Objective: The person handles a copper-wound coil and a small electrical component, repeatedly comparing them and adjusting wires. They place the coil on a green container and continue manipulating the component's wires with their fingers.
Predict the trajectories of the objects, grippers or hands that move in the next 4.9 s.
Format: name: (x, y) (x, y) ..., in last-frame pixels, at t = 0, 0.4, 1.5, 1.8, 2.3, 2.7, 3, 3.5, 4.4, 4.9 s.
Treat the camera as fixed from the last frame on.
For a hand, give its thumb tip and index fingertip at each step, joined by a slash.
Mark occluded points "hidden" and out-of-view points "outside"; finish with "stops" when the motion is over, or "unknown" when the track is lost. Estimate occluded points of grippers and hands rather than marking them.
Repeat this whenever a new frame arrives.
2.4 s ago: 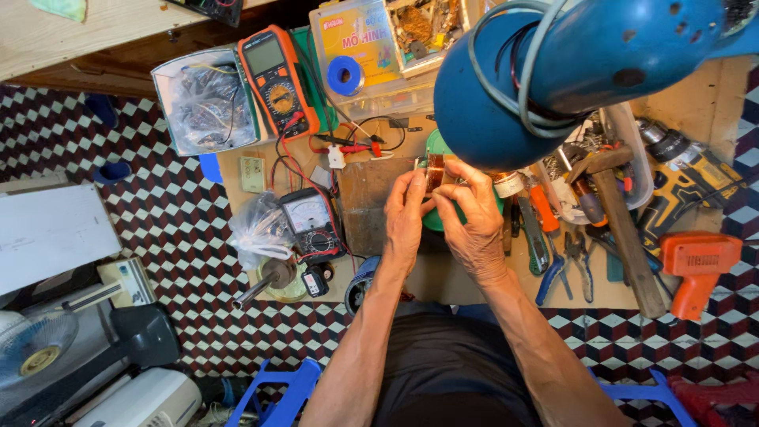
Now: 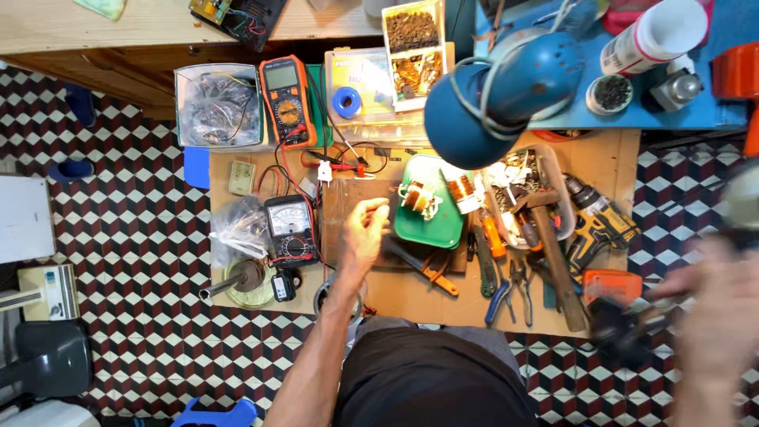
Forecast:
black magnifying glass with ring light and stand: (726, 243) (476, 248) (407, 191) (405, 191) (406, 191) (405, 188) (406, 188) (406, 189) outside outside
left hand: (385, 208)/(385, 200) (405, 210)/(400, 192) (404, 219)/(407, 203) (405, 218)/(407, 203) (403, 217)/(405, 203) (404, 218)/(406, 202) (402, 218)/(406, 199) (405, 219)/(409, 200) (405, 216)/(404, 190) (364, 220)/(352, 198)
right hand: (739, 245)/(735, 257) (463, 282)/(464, 280) (408, 224)/(417, 196) (407, 223)/(416, 197) (407, 224)/(416, 196) (406, 220)/(415, 193) (405, 221)/(414, 194) (406, 221)/(418, 194) outside outside

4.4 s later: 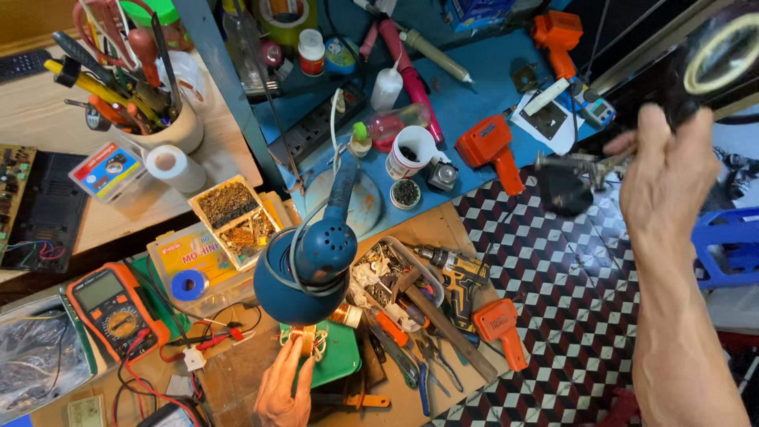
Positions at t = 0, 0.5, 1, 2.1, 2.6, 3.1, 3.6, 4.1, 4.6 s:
copper-wound coil with white leads: (305, 340) (305, 340) (305, 340) (285, 351) (288, 346) (298, 350) (298, 351) (300, 354) (301, 361)
black magnifying glass with ring light and stand: (702, 71) outside hidden hidden hidden hidden hidden hidden hidden
left hand: (311, 362)/(297, 339) (277, 380)/(255, 363) (294, 375)/(284, 359) (315, 364)/(288, 335) (307, 355)/(290, 334) (297, 344)/(294, 331) (299, 346)/(297, 335) stops
right hand: (653, 117)/(654, 121) (549, 13)/(554, 14) (463, 204)/(457, 202) (304, 333)/(305, 328) (310, 334)/(313, 328) (313, 335)/(319, 329) (312, 332)/(314, 326) (313, 334)/(314, 332) (313, 335)/(315, 333)

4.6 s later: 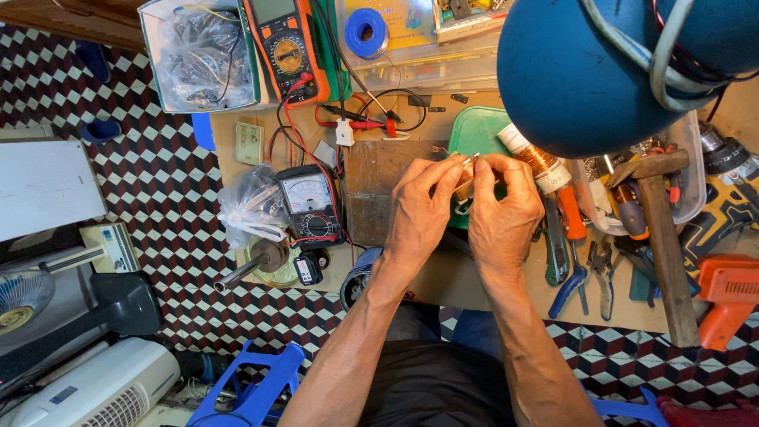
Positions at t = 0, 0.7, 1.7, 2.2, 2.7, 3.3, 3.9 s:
copper-wound coil with white leads: (465, 184) (475, 176) (468, 164) (463, 173) (461, 176) stops
left hand: (457, 170)/(459, 155) (464, 167)/(467, 156) (459, 167)/(465, 143) (467, 148)/(467, 149) (466, 151)/(468, 147) (466, 152)/(473, 148) (469, 154)/(474, 150)

